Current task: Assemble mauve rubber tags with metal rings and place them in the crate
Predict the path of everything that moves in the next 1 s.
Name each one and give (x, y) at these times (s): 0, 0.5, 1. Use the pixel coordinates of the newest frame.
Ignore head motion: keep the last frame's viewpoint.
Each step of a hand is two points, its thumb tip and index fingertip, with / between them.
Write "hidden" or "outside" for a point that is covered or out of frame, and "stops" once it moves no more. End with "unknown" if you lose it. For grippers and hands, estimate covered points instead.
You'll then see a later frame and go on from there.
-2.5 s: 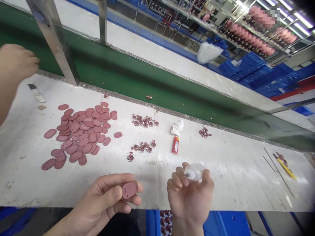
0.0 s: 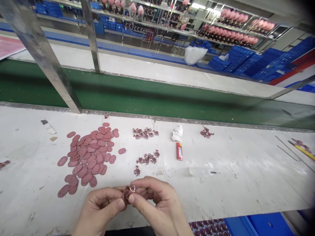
right hand: (128, 195)/(129, 189) (130, 198)/(131, 191) (132, 201)/(133, 194)

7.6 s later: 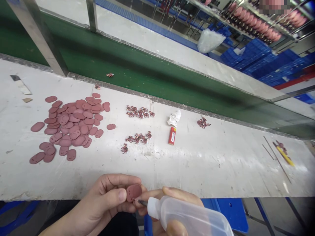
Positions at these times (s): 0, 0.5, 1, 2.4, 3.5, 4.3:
clear plastic glue bottle: hidden hidden (201, 199) hidden (192, 162) (192, 162)
mauve oval rubber tag: (133, 192) (134, 193) (132, 191) hidden (107, 171) (107, 172)
small metal ring ornament: (110, 75) (110, 75) (110, 75) (139, 61) (108, 167) (107, 167)

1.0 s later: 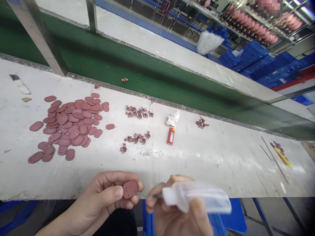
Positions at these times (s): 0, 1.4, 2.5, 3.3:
clear plastic glue bottle: (198, 197) hidden (190, 160) (190, 160)
mauve oval rubber tag: (130, 189) hidden (106, 170) (106, 171)
small metal ring ornament: (125, 80) (139, 63) (106, 165) (104, 166)
right hand: (199, 183)/(178, 175) (144, 68)/(137, 73) (109, 170)/(104, 169) (108, 173)/(105, 173)

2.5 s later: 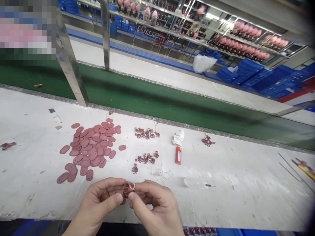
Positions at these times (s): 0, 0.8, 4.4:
clear plastic glue bottle: (194, 182) (194, 182) (208, 188)
left hand: (126, 191)/(125, 183) (125, 192)/(125, 200) unknown
right hand: (129, 191)/(125, 191) (129, 193)/(126, 194) (216, 187)/(196, 179)

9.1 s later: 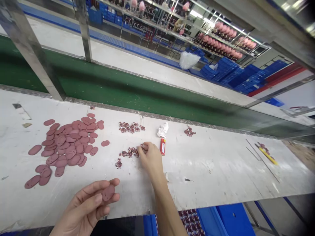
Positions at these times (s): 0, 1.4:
mauve oval rubber tag: (108, 193) (119, 193)
small metal ring ornament: (144, 147) (124, 188)
left hand: (109, 191)/(107, 183) (117, 193)/(115, 203)
right hand: (140, 144)/(142, 146) (120, 191)/(117, 188)

